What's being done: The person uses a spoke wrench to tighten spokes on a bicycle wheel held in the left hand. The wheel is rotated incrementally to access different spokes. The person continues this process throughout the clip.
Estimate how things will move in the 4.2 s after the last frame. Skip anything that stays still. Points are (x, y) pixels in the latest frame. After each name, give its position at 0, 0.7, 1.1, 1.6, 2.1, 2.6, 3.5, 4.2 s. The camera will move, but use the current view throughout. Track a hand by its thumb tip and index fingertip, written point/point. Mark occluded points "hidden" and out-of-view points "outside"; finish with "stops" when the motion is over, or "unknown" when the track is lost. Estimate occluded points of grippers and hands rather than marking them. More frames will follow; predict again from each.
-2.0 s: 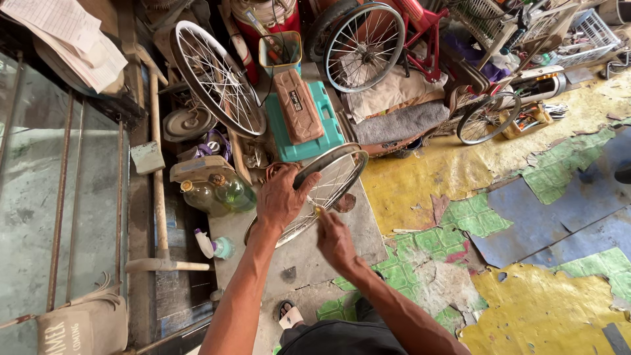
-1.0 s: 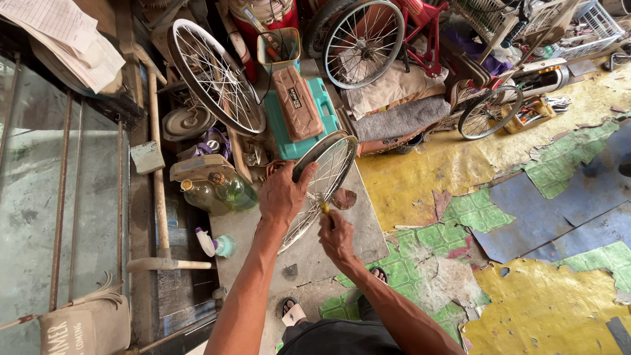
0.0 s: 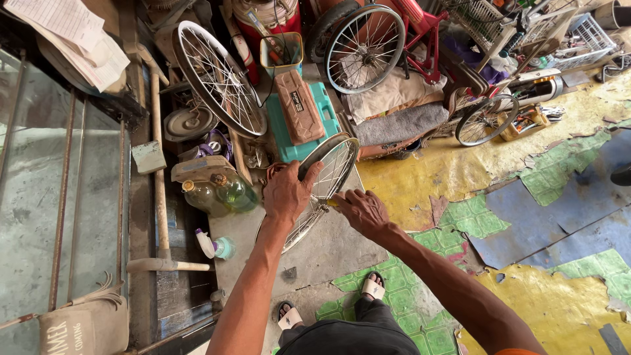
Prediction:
yellow and black hand tool: (343, 205) (339, 215) (325, 229) (302, 232) (311, 231) (308, 229) (328, 218) (343, 174)
right hand: (340, 208)/(333, 198) (333, 211)/(332, 216) (321, 216)/(320, 225) (306, 216)/(304, 224) (310, 214)/(306, 222) (308, 214)/(306, 223) (321, 215)/(322, 220) (340, 180)/(339, 168)

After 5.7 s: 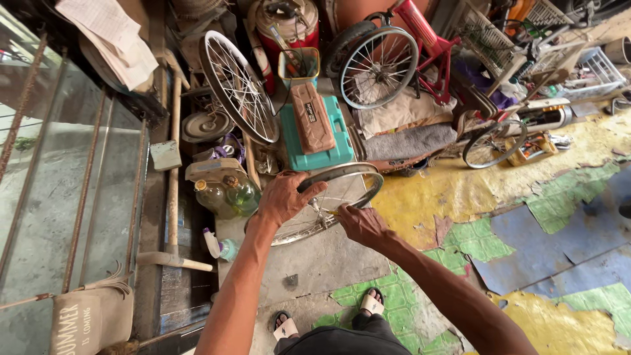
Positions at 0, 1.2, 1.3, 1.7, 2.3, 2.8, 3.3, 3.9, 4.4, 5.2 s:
yellow and black hand tool: (345, 216) (344, 222) (346, 222) (342, 226) (353, 195) (350, 201) (317, 219) (309, 216) (307, 217) (302, 236)
left hand: (325, 190)/(307, 180) (330, 186)/(312, 184) (328, 186)/(309, 179) (331, 184)/(309, 176) (330, 188)/(310, 180) (321, 192)/(303, 182) (318, 189)/(300, 193) (315, 186)/(300, 189) (317, 186)/(303, 191) (319, 182)/(307, 176)
right hand: (337, 216)/(342, 212) (338, 222)/(341, 219) (339, 224)/(344, 226) (337, 227)/(340, 221) (348, 193)/(353, 195) (344, 200)/(349, 203) (322, 196)/(311, 207) (316, 196)/(307, 209) (315, 199)/(306, 210) (310, 213)/(303, 226)

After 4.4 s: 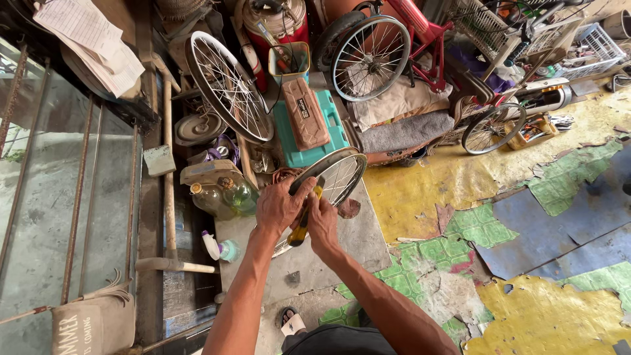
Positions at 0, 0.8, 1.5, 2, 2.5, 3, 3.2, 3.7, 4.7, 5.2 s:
bare spoked bicycle wheel rim: (312, 203) (312, 203) (321, 196) (324, 196) (323, 195) (314, 202) (312, 204) (300, 210) (297, 214) (308, 224)
yellow and black hand tool: (307, 213) (303, 233) (349, 186) (349, 188) (354, 206) (350, 208) (340, 230) (326, 240) (321, 242) (339, 247)
left hand: (314, 182)/(301, 188) (315, 178)/(303, 172) (332, 171)/(317, 181) (338, 171)/(323, 184) (337, 170)/(322, 183) (328, 182)/(311, 192) (311, 191)/(299, 199) (287, 201)/(280, 209) (278, 216)/(271, 222) (293, 238)/(272, 245)
right hand: (313, 195)/(305, 207) (310, 209)/(304, 223) (344, 192)/(349, 181) (349, 200)/(353, 190) (348, 205)/(350, 199) (343, 194)/(342, 208) (331, 218)/(331, 230) (314, 221)/(317, 240) (312, 230)/(316, 244) (327, 239)/(338, 252)

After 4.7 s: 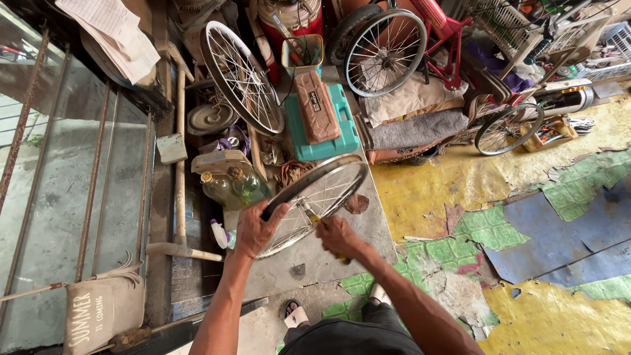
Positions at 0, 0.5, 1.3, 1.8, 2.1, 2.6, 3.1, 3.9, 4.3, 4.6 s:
bare spoked bicycle wheel rim: (305, 207) (315, 217) (317, 215) (316, 209) (317, 209) (316, 208) (319, 207) (315, 203) stops
yellow and black hand tool: (327, 237) (345, 242) (339, 241) (330, 252) (325, 255) (320, 266) (315, 262) (319, 251) (331, 235) (341, 220)
left hand: (286, 208)/(279, 214) (299, 231)/(279, 237) (312, 231)/(293, 216) (303, 213)/(290, 199) (302, 215)/(288, 204) (308, 207)/(294, 206) (310, 205)/(296, 206) (311, 190)/(298, 194) (309, 188)/(296, 198) (316, 187)/(306, 183)
right hand: (319, 224)/(322, 238) (334, 234)/(344, 247) (333, 233)/(339, 242) (326, 248)/(331, 255) (322, 250)/(326, 258) (317, 245)/(312, 257) (316, 243)/(310, 255) (321, 229)/(314, 241) (325, 225)/(326, 236) (336, 215)/(340, 220)

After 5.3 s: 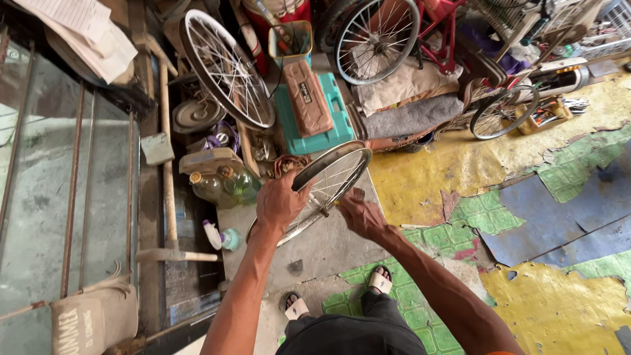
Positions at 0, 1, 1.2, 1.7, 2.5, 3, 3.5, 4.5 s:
left hand: (313, 181)/(301, 175) (312, 182)/(307, 172) (312, 183)/(306, 176) (315, 178)/(303, 179) (336, 175)/(320, 180) (323, 171)/(311, 179) (307, 172)/(297, 164) (308, 170)/(300, 166)
right hand: (337, 207)/(341, 209) (338, 216)/(344, 217) (339, 217)/(345, 217) (340, 212)/(344, 213) (354, 203)/(354, 190) (343, 198)/(343, 196) (330, 204)/(334, 202) (336, 202)/(341, 211)

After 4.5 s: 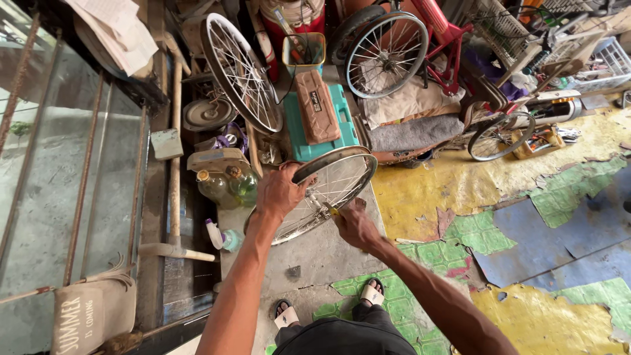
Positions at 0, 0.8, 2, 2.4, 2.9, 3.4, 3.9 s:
yellow and black hand tool: (341, 217) (332, 232) (333, 224) (327, 230) (325, 227) (345, 221) (352, 210)
left hand: (313, 176)/(305, 172) (323, 178)/(310, 179) (328, 188)/(314, 190) (330, 190)/(318, 191) (330, 190)/(317, 189) (321, 179)/(310, 180) (314, 180)/(307, 175)
right hand: (335, 211)/(340, 221) (332, 213)/(326, 219) (333, 210)/(332, 211) (333, 208)/(330, 209) (333, 207)/(325, 212) (342, 218)/(343, 219) (348, 207)/(349, 212)

